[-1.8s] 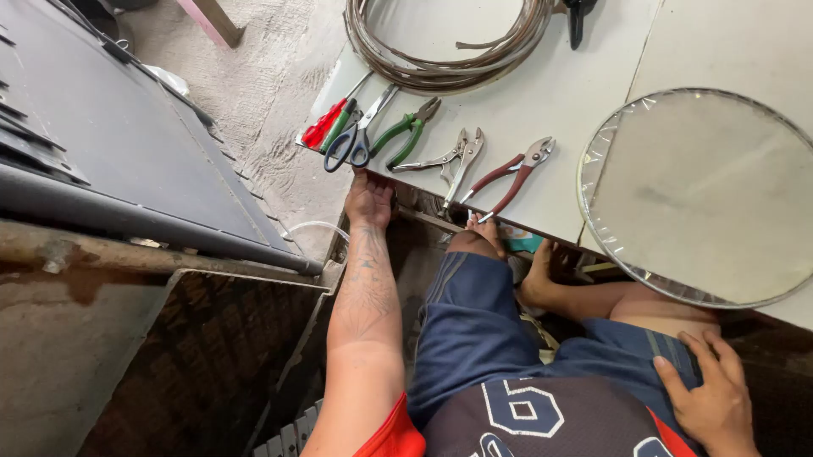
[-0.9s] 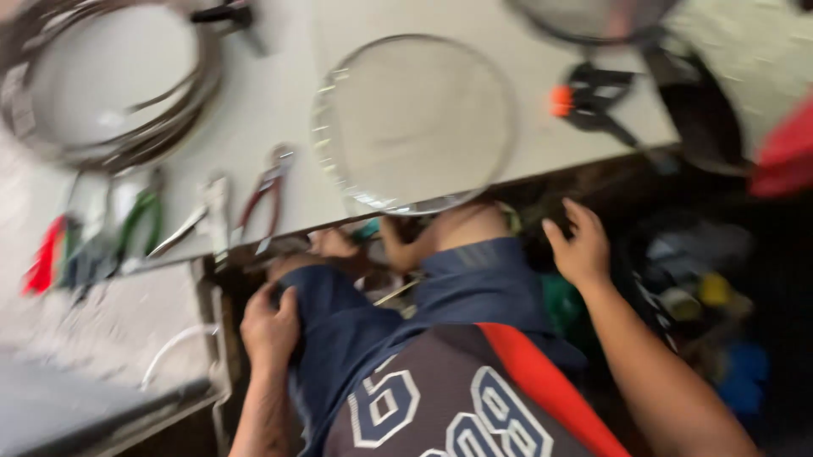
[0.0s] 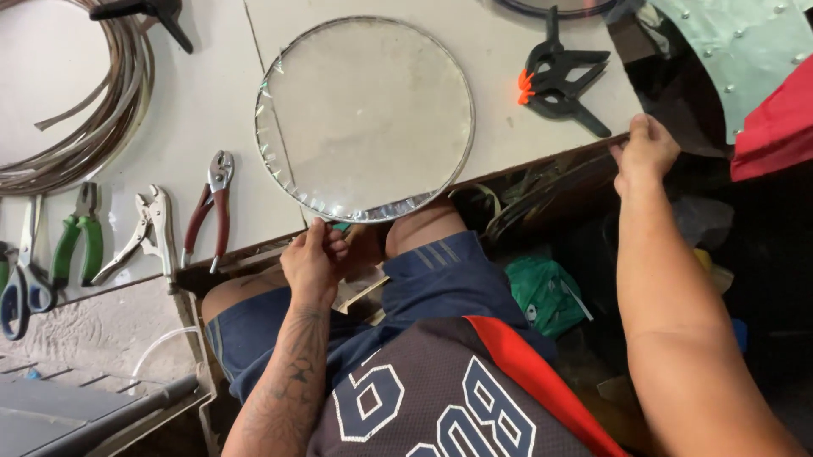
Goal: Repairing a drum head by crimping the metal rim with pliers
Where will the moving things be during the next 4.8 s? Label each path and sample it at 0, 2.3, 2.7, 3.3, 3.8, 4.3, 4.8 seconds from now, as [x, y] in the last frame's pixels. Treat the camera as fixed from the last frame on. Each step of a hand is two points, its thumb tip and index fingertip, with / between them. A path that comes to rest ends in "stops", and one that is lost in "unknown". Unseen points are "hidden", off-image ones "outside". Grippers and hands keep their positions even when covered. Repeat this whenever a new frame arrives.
silver locking pliers: [150, 231] [150, 231] [150, 231] [150, 231] [162, 233] [118, 247] [328, 279]
left hand: [318, 221]/[327, 235] [320, 381]/[301, 360] [325, 373]/[309, 351] [194, 261]/[159, 248] [209, 278]/[138, 236] [168, 298]/[150, 253] [353, 338]/[355, 281]

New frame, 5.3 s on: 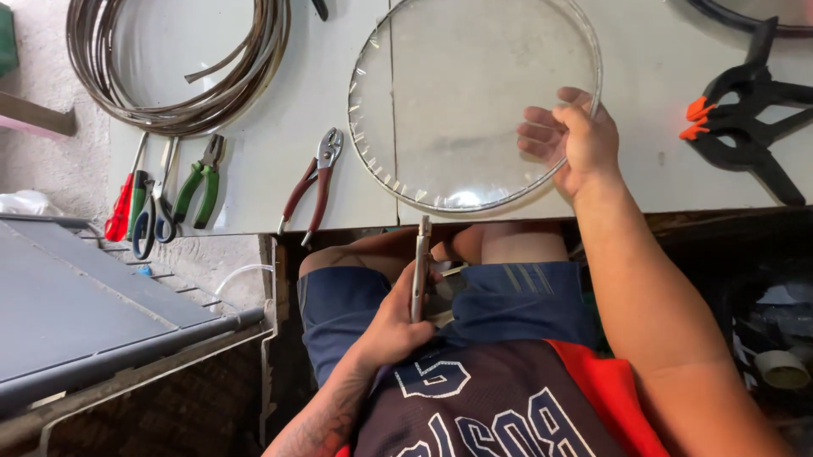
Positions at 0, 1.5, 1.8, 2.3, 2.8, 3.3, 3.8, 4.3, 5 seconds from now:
left hand: [427, 328]/[436, 269] [425, 300]/[436, 278] [419, 299]/[426, 294] [423, 311]/[432, 290] [425, 313]/[436, 288] [424, 306]/[432, 284] [415, 311]/[428, 284] [418, 307]/[427, 289] [414, 309]/[426, 292]
right hand: [557, 112]/[560, 95] [568, 104]/[568, 109] [561, 118]/[569, 106] [565, 118]/[574, 106] [569, 124]/[576, 110] [571, 124]/[576, 110] [570, 139]/[578, 110] [571, 143]/[579, 112] [575, 138]/[583, 122]

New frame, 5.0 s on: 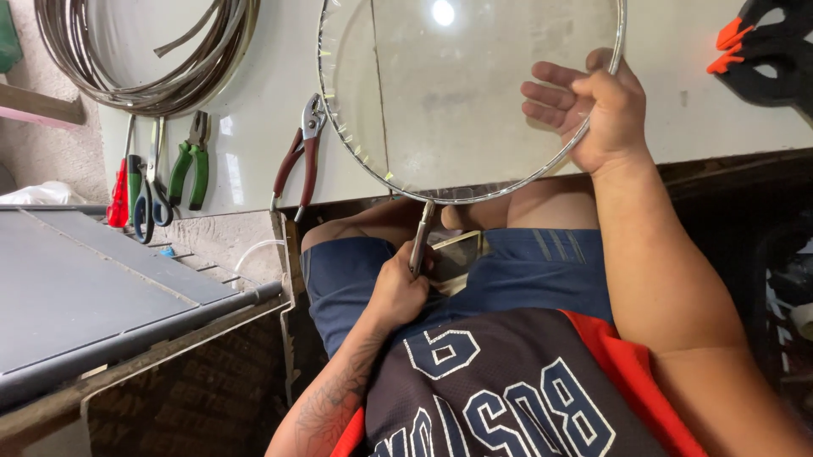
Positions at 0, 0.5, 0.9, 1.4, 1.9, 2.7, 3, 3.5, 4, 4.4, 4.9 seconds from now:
clear drum head with metal rim: [471, 53] [475, 56] [476, 54] [475, 60] [477, 59] [478, 56] [479, 54] [482, 50] [509, 4] [510, 14] [513, 22]
silver locking pliers: [422, 237] [426, 236] [425, 237] [422, 239] [424, 238] [433, 236] [436, 235] [428, 232] [442, 197] [434, 212] [437, 214]
left hand: [415, 282]/[427, 264] [423, 281]/[432, 266] [421, 281]/[433, 262] [415, 279]/[425, 266] [420, 278]/[426, 264] [428, 275]/[438, 260] [432, 275]/[445, 254] [424, 269]/[432, 255] [441, 249]/[455, 220] [431, 259]/[467, 211] [446, 285]/[469, 236]
right hand: [578, 86]/[587, 67] [577, 90]/[589, 64] [576, 89]/[596, 72] [572, 83]/[578, 55] [573, 88]/[582, 57] [574, 87]/[586, 59] [575, 87]/[587, 58] [581, 77]/[593, 48] [615, 31]/[626, 3] [608, 34]/[615, 4] [616, 38]/[616, 4]

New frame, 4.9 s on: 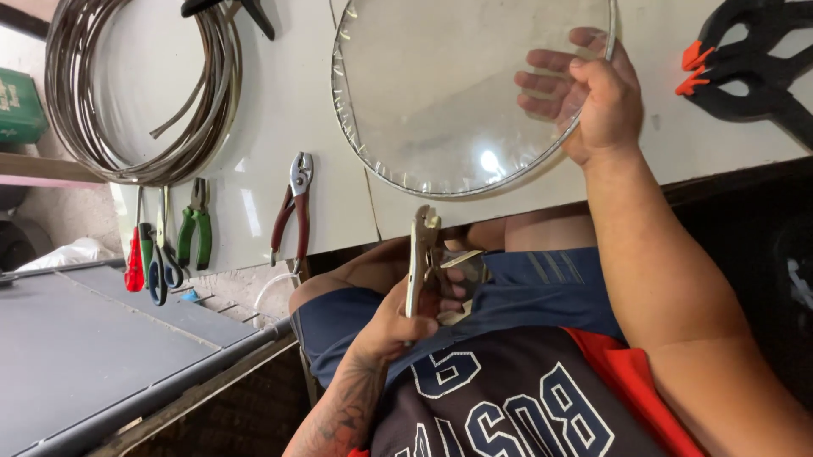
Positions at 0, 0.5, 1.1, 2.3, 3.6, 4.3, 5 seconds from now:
silver locking pliers: [422, 258] [429, 245] [427, 242] [434, 243] stops
left hand: [435, 329]/[457, 275] [440, 303]/[444, 247] [437, 300]/[449, 270] [446, 300]/[451, 275] [445, 299]/[452, 278] [451, 300]/[460, 263] [447, 300]/[452, 269]
right hand: [574, 73]/[571, 40] [577, 69]/[574, 35] [572, 69]/[575, 33] [576, 67]/[578, 34] [591, 52]/[572, 33] [593, 56]/[571, 44] [570, 65]/[570, 32]

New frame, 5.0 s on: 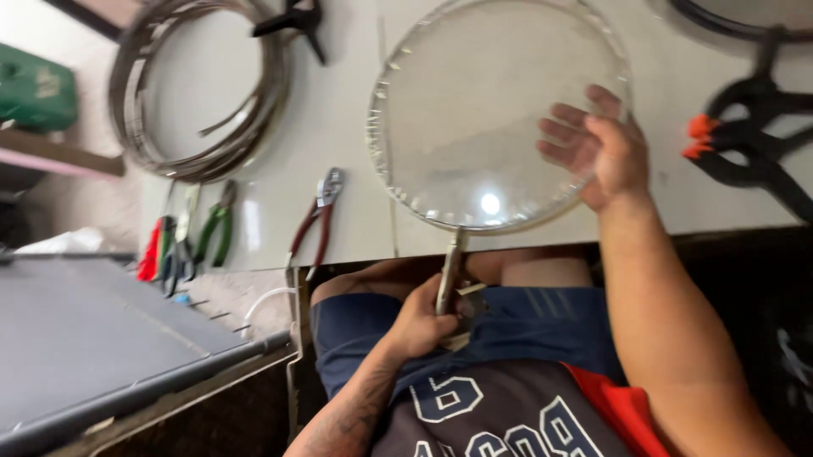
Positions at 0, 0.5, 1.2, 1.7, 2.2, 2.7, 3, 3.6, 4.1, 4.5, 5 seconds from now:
left hand: [454, 323]/[462, 294] [456, 326]/[464, 304] [467, 323]/[478, 293] [448, 325]/[463, 293] [462, 321]/[467, 301] [450, 317]/[465, 288] [457, 321]/[472, 293] [448, 319]/[464, 286] [457, 321]/[471, 292] [449, 322]/[461, 302] [452, 321]/[468, 287]
right hand: [588, 122]/[590, 94] [587, 124]/[586, 93] [586, 122]/[588, 94] [585, 133]/[596, 110] [583, 134]/[596, 113] [595, 113]/[595, 91] [584, 122]/[592, 92] [590, 126]/[594, 103] [600, 125]/[599, 99] [588, 134]/[602, 93] [592, 125]/[600, 108]

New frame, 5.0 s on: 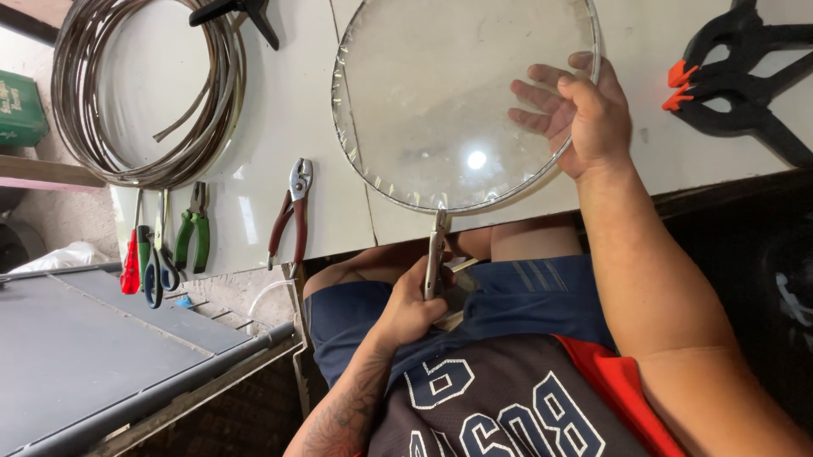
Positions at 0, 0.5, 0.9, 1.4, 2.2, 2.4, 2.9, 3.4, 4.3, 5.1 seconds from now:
clear drum head with metal rim: [465, 86] [465, 87] [463, 84] [466, 84] [468, 81] [465, 84] [463, 83] [473, 67] stops
silver locking pliers: [436, 254] [436, 252] [442, 253] [439, 254] [442, 252] [435, 255] [444, 248] [435, 235] [447, 231] [447, 233]
left hand: [438, 305]/[453, 268] [440, 300]/[452, 274] [445, 300]/[452, 284] [442, 304]/[456, 269] [449, 298]/[458, 276] [443, 303]/[452, 275] [453, 296]/[456, 281] [445, 282]/[448, 270] [454, 283]/[464, 259] [456, 280]/[463, 267]
right hand: [564, 85]/[572, 64] [572, 80]/[575, 77] [562, 87]/[568, 53] [560, 92]/[571, 68] [577, 84]/[576, 73] [565, 87]/[561, 52] [572, 83]/[564, 58] [573, 85]/[574, 62] [568, 88]/[571, 56] [570, 84]/[558, 61]

